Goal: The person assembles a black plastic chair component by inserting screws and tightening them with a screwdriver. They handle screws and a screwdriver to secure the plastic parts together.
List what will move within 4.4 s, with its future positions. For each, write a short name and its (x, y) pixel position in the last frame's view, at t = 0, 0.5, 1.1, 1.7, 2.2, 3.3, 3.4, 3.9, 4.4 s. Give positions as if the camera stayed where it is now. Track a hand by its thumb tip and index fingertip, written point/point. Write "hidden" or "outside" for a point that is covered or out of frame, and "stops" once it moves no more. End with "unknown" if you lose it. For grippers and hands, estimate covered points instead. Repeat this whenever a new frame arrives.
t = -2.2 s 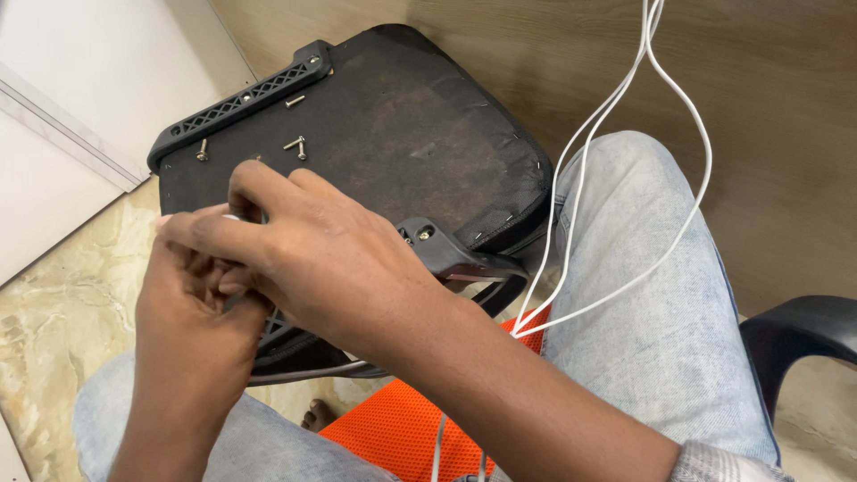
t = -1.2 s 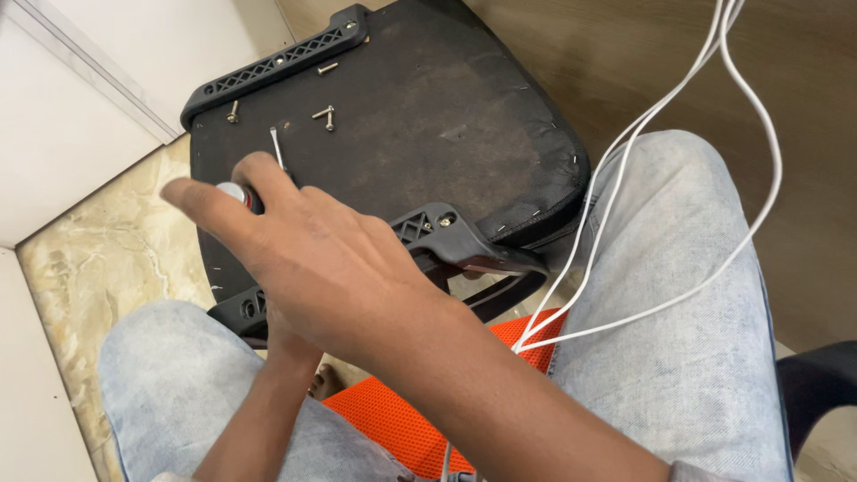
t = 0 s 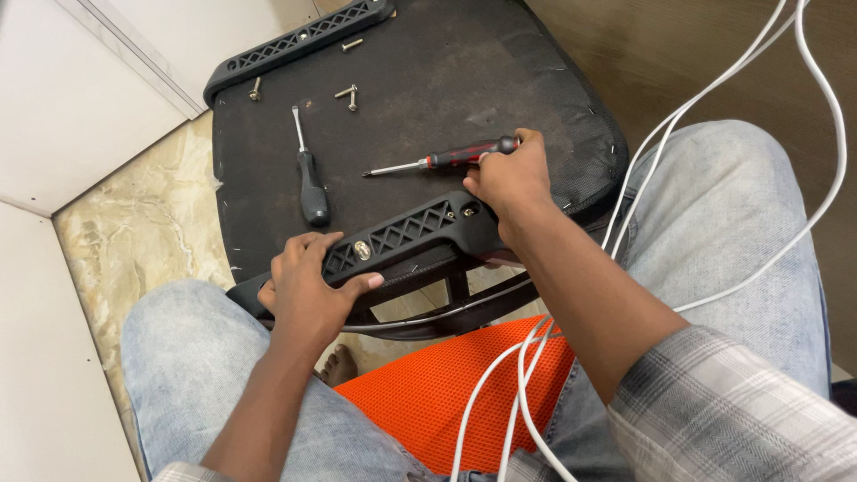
black flathead screwdriver: (307, 166) (307, 166) (295, 166) (320, 155) (318, 170) (265, 163) (267, 156) (219, 113) (196, 89)
left hand: (385, 285)/(342, 238) (383, 276)/(340, 243) (389, 276)/(342, 251) (369, 256)/(358, 246) (369, 257)/(368, 234) (361, 257)/(362, 246) (357, 257)/(362, 244) (355, 261)/(350, 243) (374, 286)/(353, 252)
right hand: (484, 161)/(515, 133) (485, 167)/(504, 131) (294, 229)/(298, 211) (333, 123)/(353, 78) (325, 132)/(311, 47) (271, 148)/(234, 49) (273, 149)/(235, 55) (278, 200)/(211, 53) (270, 163)/(226, 72)

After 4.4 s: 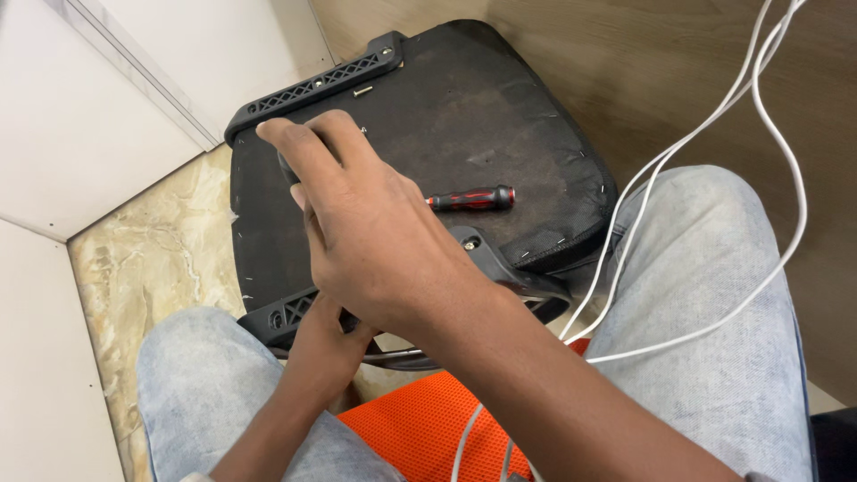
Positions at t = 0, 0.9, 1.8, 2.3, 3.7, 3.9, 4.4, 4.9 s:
black flathead screwdriver: (291, 174) (288, 176) (284, 170) (274, 159) hidden hidden (277, 159) (268, 154)
left hand: (383, 311)/(364, 279) (372, 317)/(353, 302) (348, 279)/(337, 287) (343, 277)/(338, 283) (354, 278)/(341, 233) (349, 280)/(340, 249) (355, 283)/(354, 260) (353, 280)/(353, 258)
right hand: (303, 203)/(273, 130) (302, 213)/(286, 126) (266, 198)/(252, 123) (273, 185)/(258, 118) (254, 208)/(238, 164) (260, 187)/(240, 139) (268, 181)/(257, 117) (256, 181)/(250, 117)

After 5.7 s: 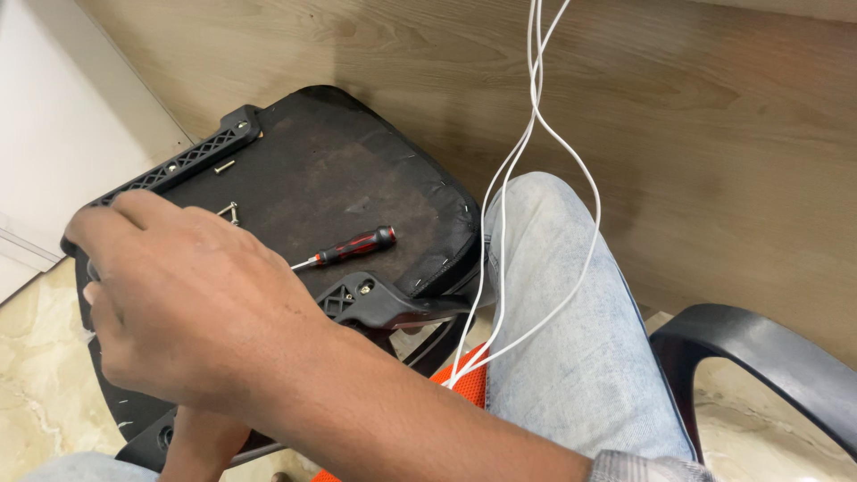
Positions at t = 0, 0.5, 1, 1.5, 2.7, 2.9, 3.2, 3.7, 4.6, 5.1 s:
black flathead screwdriver: (94, 270) (104, 267) (96, 291) (90, 287) (90, 276) (113, 257) (231, 211) (314, 264) hidden hidden
silver screw: hidden hidden hidden hidden hidden hidden (247, 364) (268, 345) (219, 352) (219, 353)
left hand: (263, 358)/(258, 334) (264, 353)/(256, 329) (266, 357)/(253, 327) (270, 359)/(251, 324) (273, 356)/(242, 308) (266, 345)/(248, 324) (272, 349)/(262, 351) (275, 340)/(259, 343) (212, 347)/(227, 350) (213, 345)/(231, 349)
right hand: (86, 302)/(78, 243) (105, 296)/(71, 235) (72, 325)/(71, 269) (54, 321)/(75, 264) (106, 308)/(57, 244) (109, 284)/(59, 207) (216, 181)/(220, 109) (282, 178)/(299, 151) (339, 365)/(293, 303) (337, 359)/(296, 304)

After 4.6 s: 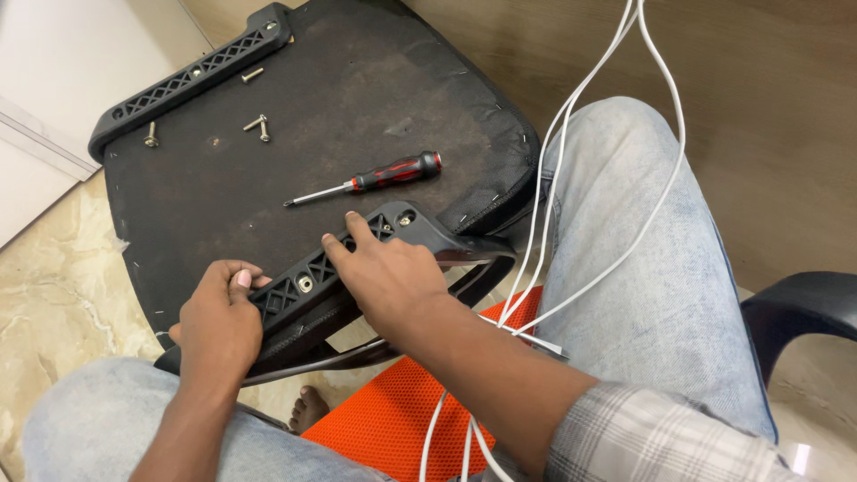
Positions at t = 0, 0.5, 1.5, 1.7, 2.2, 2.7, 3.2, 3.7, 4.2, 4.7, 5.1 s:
silver screw: (249, 278) (249, 280) (273, 266) (307, 278) stops
left hand: (242, 273)/(257, 277) (243, 272)/(261, 277) (277, 255)/(276, 244) (297, 272)/(297, 260) (304, 281)/(322, 269) (314, 284)/(321, 264) (310, 284)/(318, 263) (315, 280)/(324, 268) (320, 283)/(312, 268) (331, 289)/(320, 258) (317, 284)/(308, 281)

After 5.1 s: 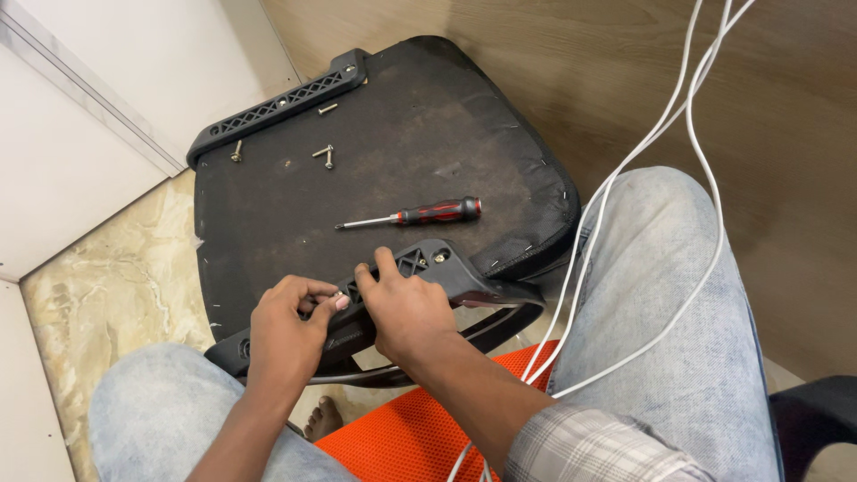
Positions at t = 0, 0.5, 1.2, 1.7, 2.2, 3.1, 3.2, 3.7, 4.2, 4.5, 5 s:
black flathead screwdriver: hidden hidden hidden hidden hidden hidden hidden (279, 201) (256, 200) (250, 199) (353, 250)
left hand: (343, 303)/(335, 299) (347, 299)/(333, 298) (347, 299)/(339, 301) (341, 299)/(347, 277) (340, 303)/(344, 287) (359, 342)/(323, 283) (360, 342)/(322, 289) (350, 316)/(331, 290) (341, 301)/(334, 290) (338, 301)/(331, 289) (345, 298)/(332, 278)
right hand: (392, 331)/(365, 269) (393, 330)/(363, 268) (391, 330)/(363, 271) (392, 325)/(362, 270) (391, 324)/(363, 272) (388, 326)/(364, 267) (392, 325)/(366, 266) (279, 174)/(278, 120) (265, 193)/(256, 144) (260, 194)/(248, 146) (379, 199)/(419, 180)

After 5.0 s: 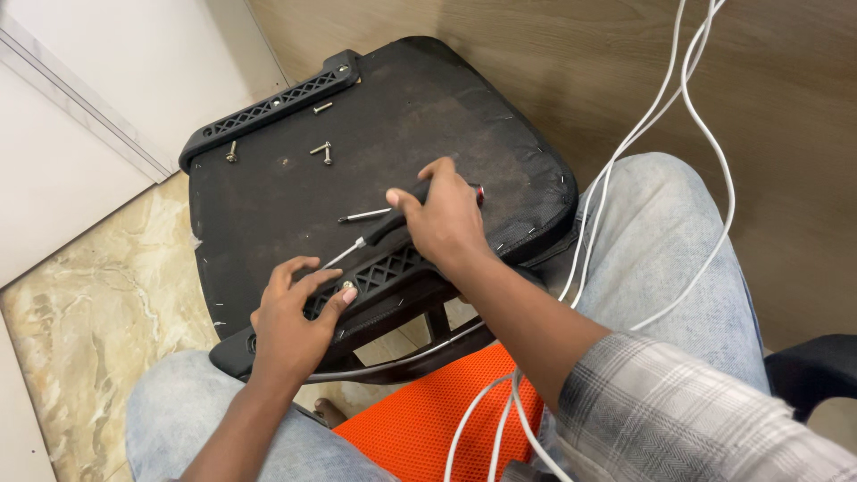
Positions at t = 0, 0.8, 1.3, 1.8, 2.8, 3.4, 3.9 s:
red and black screwdriver: (391, 210) (381, 220) (328, 238) (349, 203) (332, 230) (302, 210) (296, 179)
black flathead screwdriver: (378, 233) (340, 263) stops
left hand: (353, 292)/(339, 273) (369, 331)/(340, 284) (363, 311)/(324, 261) (375, 336)/(335, 271) (347, 302)/(339, 286) (335, 300)/(339, 285) (340, 302)/(342, 291)
right hand: (388, 191)/(425, 173) (410, 191)/(414, 173) (361, 305)/(336, 250) (351, 184)/(343, 155) (320, 206)/(313, 175) (312, 219)/(283, 163) (276, 220)/(251, 161)

